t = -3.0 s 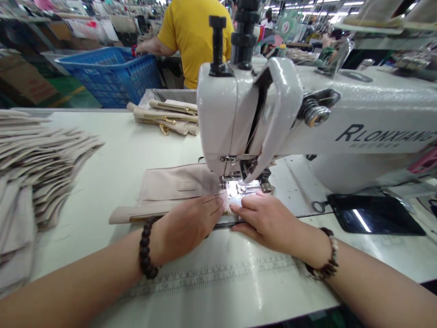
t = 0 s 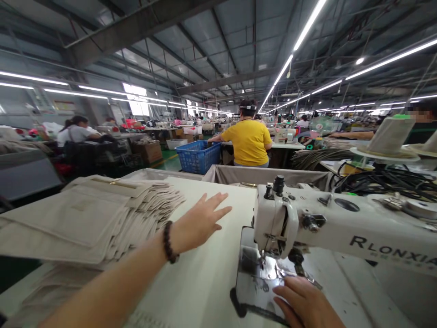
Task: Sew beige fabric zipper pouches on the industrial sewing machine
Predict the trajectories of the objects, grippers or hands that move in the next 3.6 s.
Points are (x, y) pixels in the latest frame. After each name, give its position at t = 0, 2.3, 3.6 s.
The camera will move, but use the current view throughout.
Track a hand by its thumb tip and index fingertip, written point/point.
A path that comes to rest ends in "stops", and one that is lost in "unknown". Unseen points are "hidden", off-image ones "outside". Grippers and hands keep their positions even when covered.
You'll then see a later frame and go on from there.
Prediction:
beige zipper pouch: (72, 217) outside outside
left hand: (217, 221)/(229, 207) outside outside
right hand: (282, 296)/(277, 300) outside outside

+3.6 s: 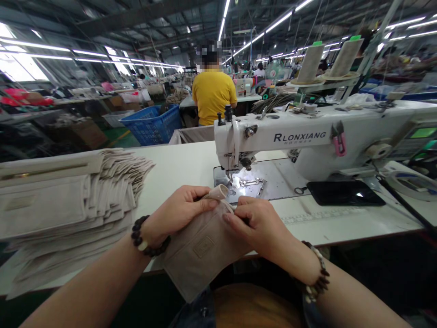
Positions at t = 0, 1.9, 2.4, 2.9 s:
beige zipper pouch: (201, 244) (202, 221) (202, 219) (201, 214)
left hand: (221, 203)/(224, 204) (227, 196)/(224, 201) (227, 196)/(226, 201) (229, 189)/(227, 193)

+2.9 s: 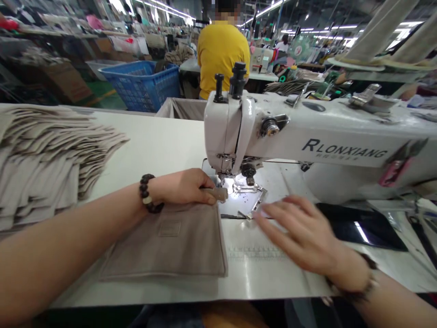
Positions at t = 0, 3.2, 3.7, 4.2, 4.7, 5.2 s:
beige zipper pouch: (171, 232) (190, 200) (189, 195) (186, 188) (184, 185) (182, 185)
metal swing-away seam guide: (257, 202) (257, 202) (257, 202) (253, 204) (241, 189) (241, 189)
left hand: (217, 202)/(213, 205) (217, 173)/(218, 174) (214, 168)/(217, 170) (211, 185)/(214, 178) (214, 200)/(218, 199) (219, 209)/(222, 209)
right hand: (258, 233)/(244, 228) (221, 208)/(225, 210) (224, 200)/(222, 202) (254, 214)/(253, 206) (226, 211)/(229, 208) (222, 218)/(228, 224)

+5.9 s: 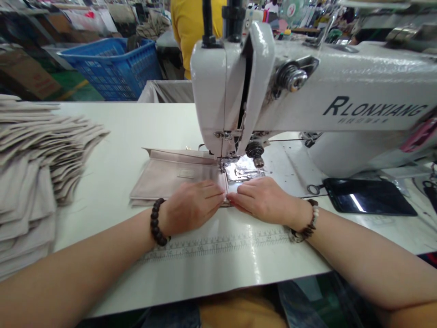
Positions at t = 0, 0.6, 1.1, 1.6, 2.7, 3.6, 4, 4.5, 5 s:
beige zipper pouch: (181, 177) (177, 175) (179, 168) (182, 167) (181, 161) (181, 155) (178, 169) (197, 225) (200, 224)
left hand: (224, 201)/(224, 199) (223, 193)/(231, 193) (225, 186)/(228, 189) (225, 193)/(227, 193) (217, 189)/(224, 186) (220, 171)/(223, 173) (194, 169)/(199, 157) (211, 289)/(218, 218) (215, 272)/(233, 248)
right hand: (234, 199)/(234, 199) (227, 208)/(236, 205) (225, 204)/(231, 197) (233, 194)/(234, 191) (230, 195)/(226, 187) (228, 193)/(230, 189) (230, 194)/(234, 191) (235, 209)/(234, 205) (241, 233)/(235, 222)

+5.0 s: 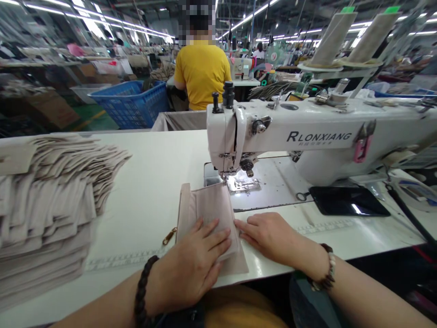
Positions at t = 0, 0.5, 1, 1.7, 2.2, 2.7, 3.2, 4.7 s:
beige zipper pouch: (208, 226) (209, 229) (210, 230) (210, 231) (209, 231) (210, 233) (207, 232) (204, 176)
left hand: (222, 263)/(235, 244) (222, 261)/(235, 244) (228, 273)/(240, 259) (234, 279)/(242, 266) (235, 282)/(231, 283) (240, 277)/(236, 274) (232, 286)/(239, 273) (219, 198)/(225, 195)
right hand: (242, 234)/(237, 225) (246, 285)/(240, 266) (246, 286)/(252, 290) (250, 295)/(248, 281) (252, 292)/(247, 280) (257, 284)/(251, 268) (249, 284)/(248, 288) (229, 203)/(230, 201)

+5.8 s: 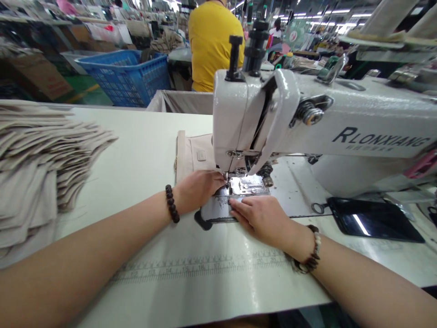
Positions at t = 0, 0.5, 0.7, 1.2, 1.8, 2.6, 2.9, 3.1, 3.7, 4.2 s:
beige zipper pouch: (201, 164) (179, 185) (183, 224) (185, 229) (185, 201) (185, 188) (185, 186) (186, 183) (186, 176) (186, 176)
metal swing-away seam guide: (249, 189) (249, 189) (249, 189) (249, 189) (249, 189) (260, 190) (266, 186) stops
left hand: (220, 187)/(227, 186) (203, 230)/(210, 205) (227, 248)/(235, 236) (220, 241)/(237, 228) (219, 213)/(231, 206) (214, 206)/(226, 201) (215, 207)/(227, 199) (214, 201)/(226, 194) (214, 195)/(226, 189) (214, 194)/(225, 190)
right hand: (233, 211)/(232, 206) (233, 220)/(243, 219) (231, 267)/(235, 222) (247, 241)/(244, 236) (236, 216)/(240, 219) (245, 211)/(260, 221) (231, 220)/(231, 204) (231, 212)/(231, 198) (231, 209)/(231, 192) (232, 208)/(231, 193)

